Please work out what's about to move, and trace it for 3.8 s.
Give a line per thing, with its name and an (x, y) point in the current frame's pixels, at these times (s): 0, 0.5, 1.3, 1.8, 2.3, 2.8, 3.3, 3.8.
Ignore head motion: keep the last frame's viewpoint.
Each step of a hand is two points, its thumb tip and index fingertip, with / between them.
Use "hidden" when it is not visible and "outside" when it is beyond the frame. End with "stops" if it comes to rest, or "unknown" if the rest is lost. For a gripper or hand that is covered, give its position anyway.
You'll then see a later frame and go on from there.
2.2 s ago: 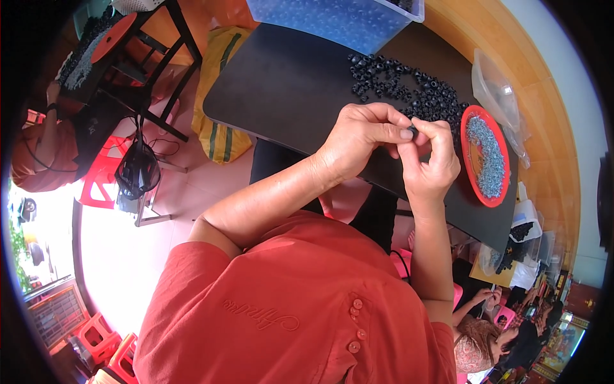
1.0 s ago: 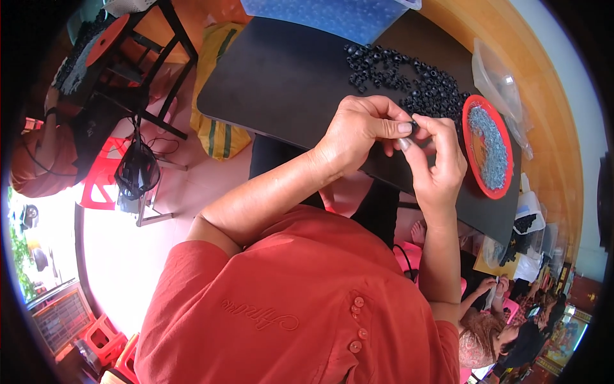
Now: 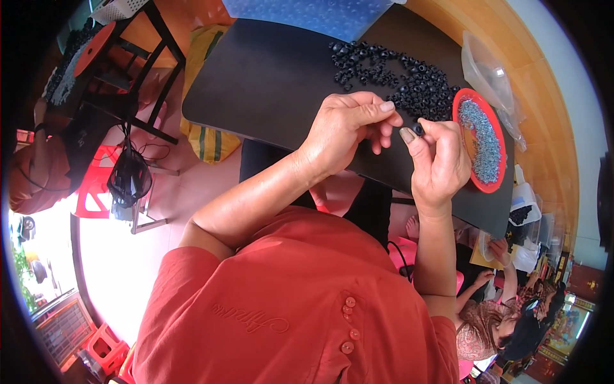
small black plastic cap: (418, 129) (419, 135) (410, 134) (400, 131) (399, 132) (403, 127) outside hidden
left hand: (387, 100)/(397, 120) (389, 106)/(396, 121) (398, 137)/(405, 131) (390, 136)/(394, 136) (385, 134)/(394, 131) (380, 134)/(397, 127) (386, 139)/(404, 139) (389, 142)/(405, 143)
right hand: (408, 130)/(424, 123) (407, 133)/(425, 128) (406, 135)/(417, 126) (399, 135)/(406, 125) (399, 132)/(407, 126) (398, 125)/(411, 121) outside (373, 56)/(368, 49)

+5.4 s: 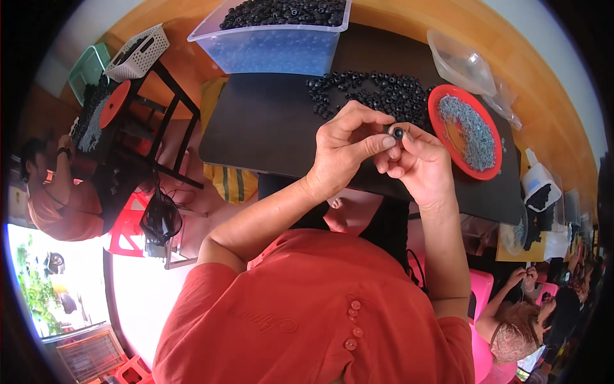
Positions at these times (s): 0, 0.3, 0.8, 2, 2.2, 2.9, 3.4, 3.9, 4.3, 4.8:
small black plastic cap: (397, 133) (391, 130) (381, 136) (384, 145) (384, 145) (383, 144) (384, 145) (375, 133) (375, 130) (379, 134)
left hand: (391, 143)/(395, 126) (388, 137)/(389, 125) (373, 131)/(382, 130) (382, 145)/(384, 143) (382, 145)/(383, 142) (380, 144)/(383, 139) (381, 145)/(384, 142) (366, 130)/(375, 130) (366, 125)/(377, 126) (372, 130)/(380, 131)
right hand: (407, 132)/(392, 134) (399, 137)/(387, 135) (394, 145)/(394, 134) (459, 138)/(455, 134) (460, 140)/(457, 136) (457, 132)/(453, 126) (454, 132)/(449, 126) (448, 130)/(445, 125) (447, 130)/(444, 125) (438, 129)/(438, 124)

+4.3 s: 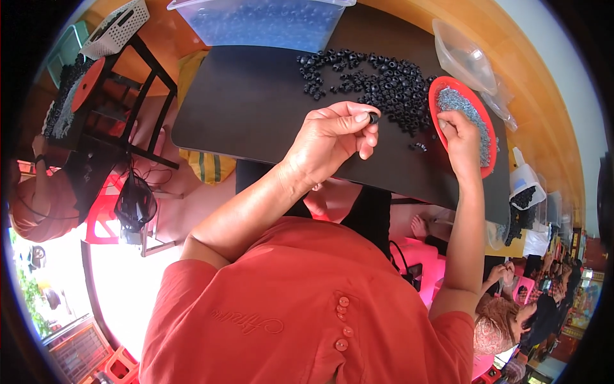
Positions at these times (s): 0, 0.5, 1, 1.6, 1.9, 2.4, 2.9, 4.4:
small black plastic cap: (373, 118) (377, 123) (377, 123) (378, 124) (374, 121) (374, 115) (379, 119) (332, 48)
small silver metal piece: hidden (437, 116) (383, 115) (386, 114) (378, 119) hidden hidden hidden
right hand: (444, 123)/(441, 118) (437, 122)/(438, 117) (387, 116)/(384, 113) (395, 123)/(392, 113) (380, 125)/(380, 117) (374, 123)/(375, 114) (399, 112)/(400, 107) (374, 77)/(371, 73)

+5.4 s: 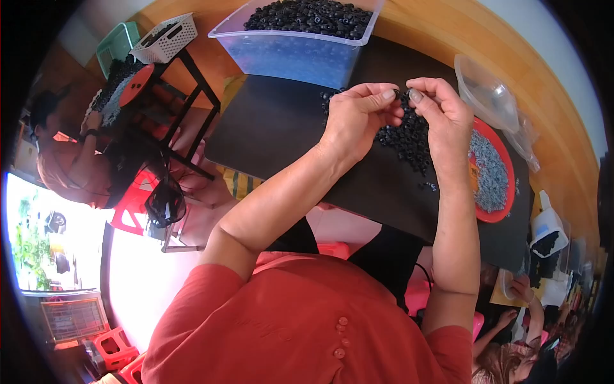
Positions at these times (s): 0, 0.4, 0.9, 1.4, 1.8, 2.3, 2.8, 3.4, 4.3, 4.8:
small black plastic cap: (397, 94) (401, 100) (401, 102) (402, 103) (398, 100) (405, 108) (417, 96) hidden hidden hidden
small black plastic cap: hidden hidden hidden hidden hidden hidden hidden (387, 94) (415, 86) (410, 118)
left hand: (388, 89)/(394, 90) (395, 98)/(398, 97) (396, 100)/(397, 100) (393, 102)/(395, 100) (389, 99)/(389, 100) (386, 93)/(397, 107) (389, 98)/(403, 121) (429, 189)/(424, 204) (401, 107)/(402, 115) (415, 128)/(409, 109)
right hand: (414, 92)/(410, 83) (410, 97)/(410, 92) (411, 97)/(406, 91) (410, 101)/(407, 93) (395, 112)/(401, 94) (401, 112)/(409, 99) (404, 95)/(416, 90) (391, 94)/(390, 86) (417, 82)/(411, 84) (420, 106)/(410, 113)

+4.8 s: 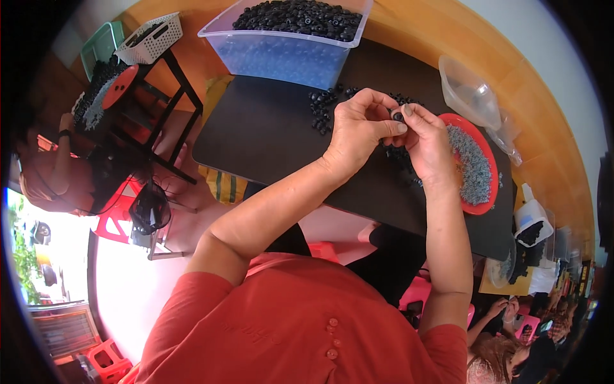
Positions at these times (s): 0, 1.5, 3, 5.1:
small black plastic cap: (398, 117) (399, 114) (413, 137) hidden
left hand: (403, 127)/(397, 108) (396, 117)/(398, 112) (406, 134)/(404, 130) unknown
right hand: (407, 106)/(398, 112) (410, 115)/(406, 111) (447, 149)/(444, 143) (444, 152)/(441, 146)

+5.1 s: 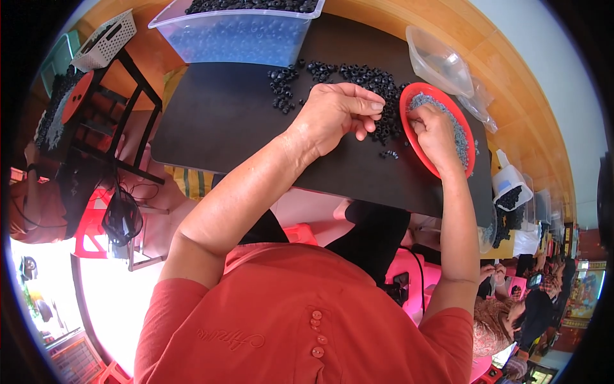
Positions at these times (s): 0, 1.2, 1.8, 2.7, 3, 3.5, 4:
small black plastic cap: hidden (384, 109) (384, 108) (328, 163) (287, 138) (279, 104) (303, 83)
right hand: (416, 123)/(413, 117) (411, 115)/(410, 111) (391, 100)/(385, 95) (362, 115)/(359, 110) (320, 99)/(317, 95) (312, 105)/(307, 98) (286, 140)/(284, 132)

